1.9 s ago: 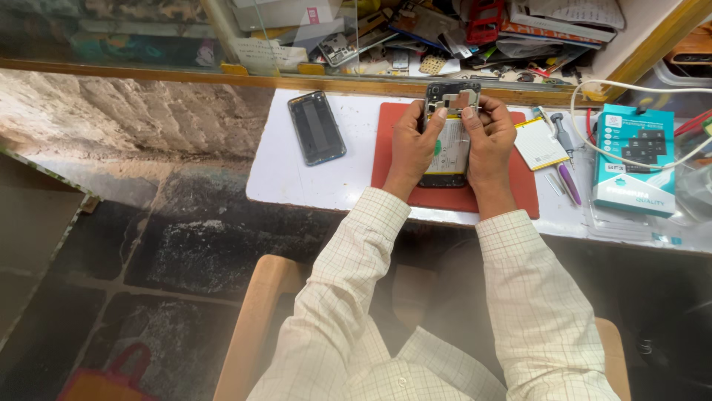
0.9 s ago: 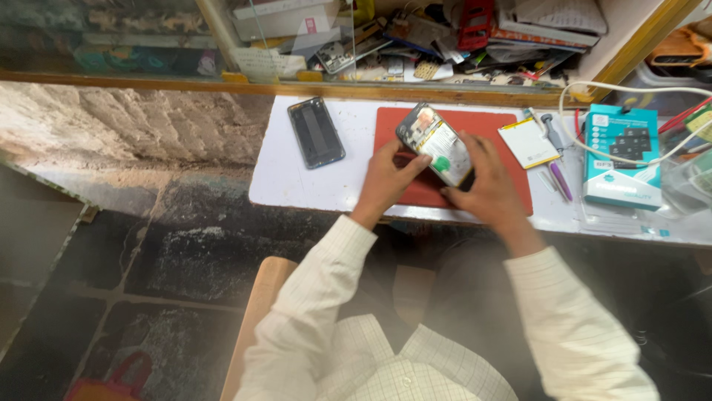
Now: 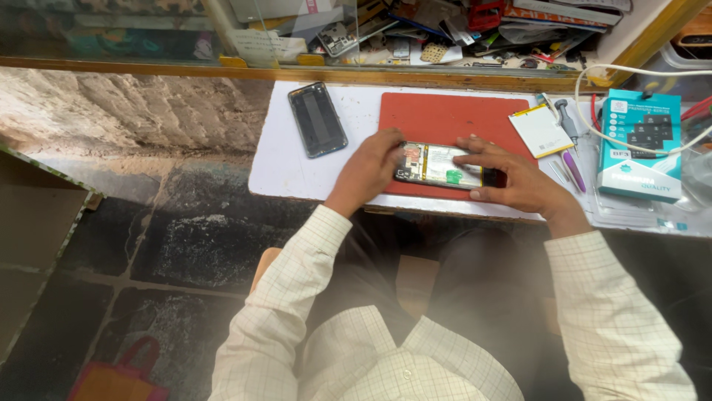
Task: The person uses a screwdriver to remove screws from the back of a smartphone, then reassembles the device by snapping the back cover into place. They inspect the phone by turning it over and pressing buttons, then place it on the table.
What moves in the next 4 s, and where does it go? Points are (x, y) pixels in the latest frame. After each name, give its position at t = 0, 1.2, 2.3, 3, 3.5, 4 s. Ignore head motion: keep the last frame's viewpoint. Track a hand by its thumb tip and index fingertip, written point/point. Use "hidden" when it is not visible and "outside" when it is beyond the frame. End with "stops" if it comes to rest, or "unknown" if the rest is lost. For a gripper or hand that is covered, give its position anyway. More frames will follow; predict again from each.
gray precision screwdriver: (567, 123) (557, 104) (452, 144) (449, 143) (449, 145) (459, 141)
left hand: (402, 150)/(401, 135) (388, 134)/(387, 129) (402, 138)/(392, 118) (401, 138)/(391, 120) (402, 136)/(395, 122) (396, 131)/(395, 119)
right hand: (471, 199)/(455, 163) (564, 117)/(565, 111) (453, 146)/(470, 134) (453, 146)/(469, 134) (447, 150)/(463, 134) (462, 140)/(479, 127)

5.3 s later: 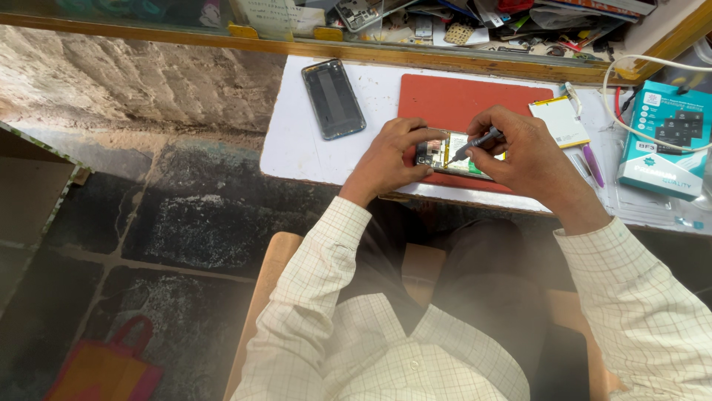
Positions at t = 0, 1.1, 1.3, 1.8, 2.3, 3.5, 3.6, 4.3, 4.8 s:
gray precision screwdriver: (473, 146) (453, 137) (454, 137) (452, 140) (460, 134) (453, 138) (451, 138) (455, 138) (478, 138)
left hand: (428, 175)/(441, 137) (428, 171)/(437, 149) (428, 172)/(439, 149) (427, 171)/(435, 149) (427, 171)/(437, 150) (439, 144)/(423, 67) (430, 142)/(399, 74) (414, 100)/(406, 99) (419, 91)/(407, 97)
right hand: (470, 153)/(475, 136) (444, 148)/(455, 131) (448, 141)/(454, 127) (439, 158)/(430, 125) (450, 138)/(461, 127) (425, 140)/(437, 121) (425, 143)/(438, 124) (449, 149)/(446, 126) (471, 147)/(475, 120)

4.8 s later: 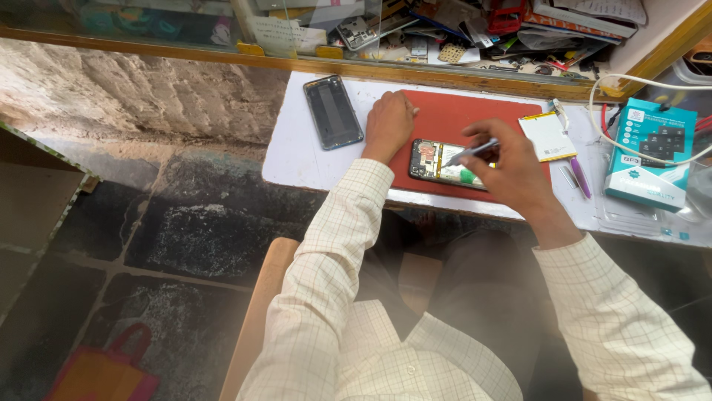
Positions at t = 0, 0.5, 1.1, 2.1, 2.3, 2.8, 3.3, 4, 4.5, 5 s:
gray precision screwdriver: (469, 153) (497, 129) (481, 121) (479, 122) (490, 124) (465, 144) (462, 144) (449, 133) stops
left hand: (415, 109)/(404, 114) (423, 102)/(416, 101) (436, 112)/(426, 98) (436, 115)/(427, 101) (428, 98)/(424, 98) (416, 88)/(415, 94) (416, 89)/(416, 94) (421, 123)/(433, 103) (443, 136)/(434, 91) (428, 115)/(414, 88)
right hand: (463, 162)/(467, 136) (492, 132)/(510, 117) (479, 124)/(494, 119) (478, 120)/(492, 118) (488, 123)/(503, 116) (462, 153)/(469, 136) (456, 152)/(462, 135) (420, 138)/(440, 112) (431, 119)/(448, 107) (430, 136)/(445, 115)

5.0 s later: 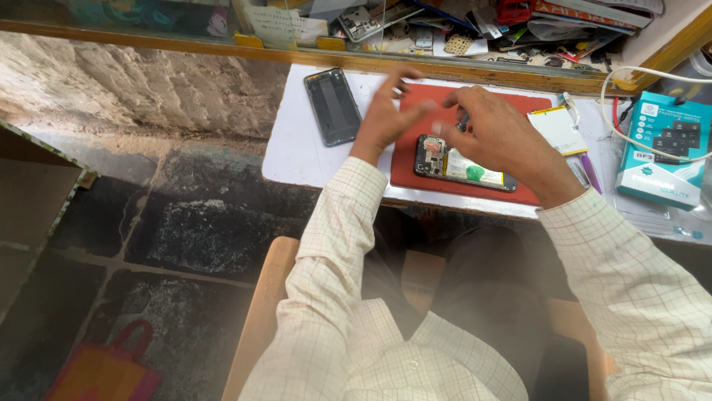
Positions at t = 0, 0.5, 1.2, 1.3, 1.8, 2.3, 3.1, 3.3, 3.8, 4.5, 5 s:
gray precision screwdriver: (461, 125) (458, 129) (459, 130) (458, 135) (486, 119) (484, 119) (486, 125) (486, 127) (494, 121) (474, 118) (468, 119)
left hand: (436, 110)/(421, 82) (416, 106)/(411, 105) (424, 102)/(415, 99) (423, 104)/(416, 104) (442, 103)/(433, 98) (442, 105)/(434, 90) (443, 121)/(438, 106) (445, 120)/(439, 106) (441, 124)/(434, 112) (438, 135)/(436, 125) (437, 137)/(437, 128)
right hand: (438, 133)/(453, 111) (447, 137)/(453, 115) (450, 139)/(447, 113) (453, 141)/(451, 118) (487, 119)/(498, 115) (486, 119)/(501, 118) (480, 127)/(501, 118) (482, 128)/(502, 116) (483, 126)/(501, 104) (470, 125)/(475, 106) (464, 126)/(466, 107)

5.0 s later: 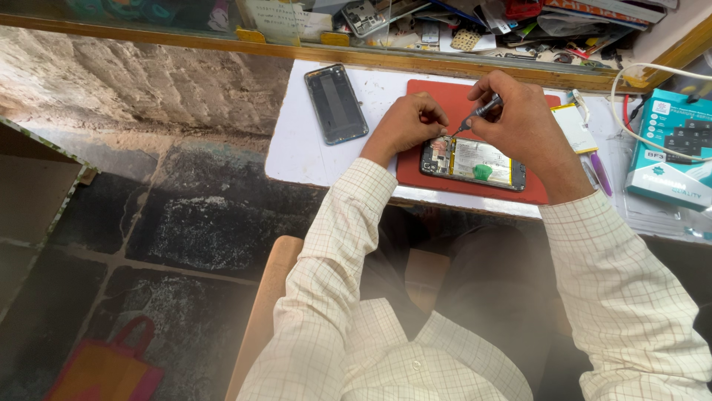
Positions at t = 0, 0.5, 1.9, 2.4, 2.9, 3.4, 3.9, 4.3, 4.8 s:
gray precision screwdriver: (476, 115) (475, 115) (460, 109) (468, 110) (465, 110) (464, 107) (563, 123) (651, 163) (617, 154)
left hand: (444, 132)/(444, 124) (444, 133)/(444, 125) (433, 91)/(430, 73) (426, 86)/(424, 77) (423, 94)/(424, 89) (446, 130)/(437, 122) (453, 136)/(440, 126) (452, 127)/(438, 124) (449, 115)/(453, 107)
right hand: (472, 122)/(475, 103) (469, 120)/(472, 99) (460, 113)/(451, 88) (454, 115)/(464, 88) (456, 112)/(470, 87) (456, 112)/(460, 83) (559, 128)/(572, 117) (637, 169)/(641, 161) (610, 167)/(612, 164)

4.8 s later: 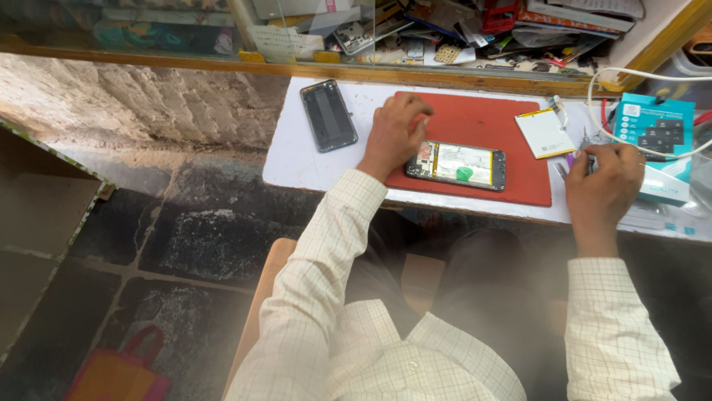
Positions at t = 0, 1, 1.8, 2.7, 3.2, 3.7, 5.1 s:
opened smartphone with exposed battery: (456, 165) (456, 165) (456, 165) (456, 165) (456, 165) hidden (458, 144)
blue-black phone back cover: (329, 116) (319, 108) (315, 99) (455, 172) (469, 157) (455, 162) (459, 139)
left hand: (426, 124)/(429, 116) (337, 142)/(323, 139) (286, 144)/(297, 135) (414, 228)/(411, 225) (412, 208)/(401, 184) (416, 182)/(420, 153) (430, 143)/(430, 127)
right hand: (584, 166)/(586, 163) (585, 169)/(588, 165) (596, 168)/(595, 163) (467, 198)/(431, 175) (467, 202)/(479, 147) (470, 198)/(460, 156) (484, 154)/(482, 132)

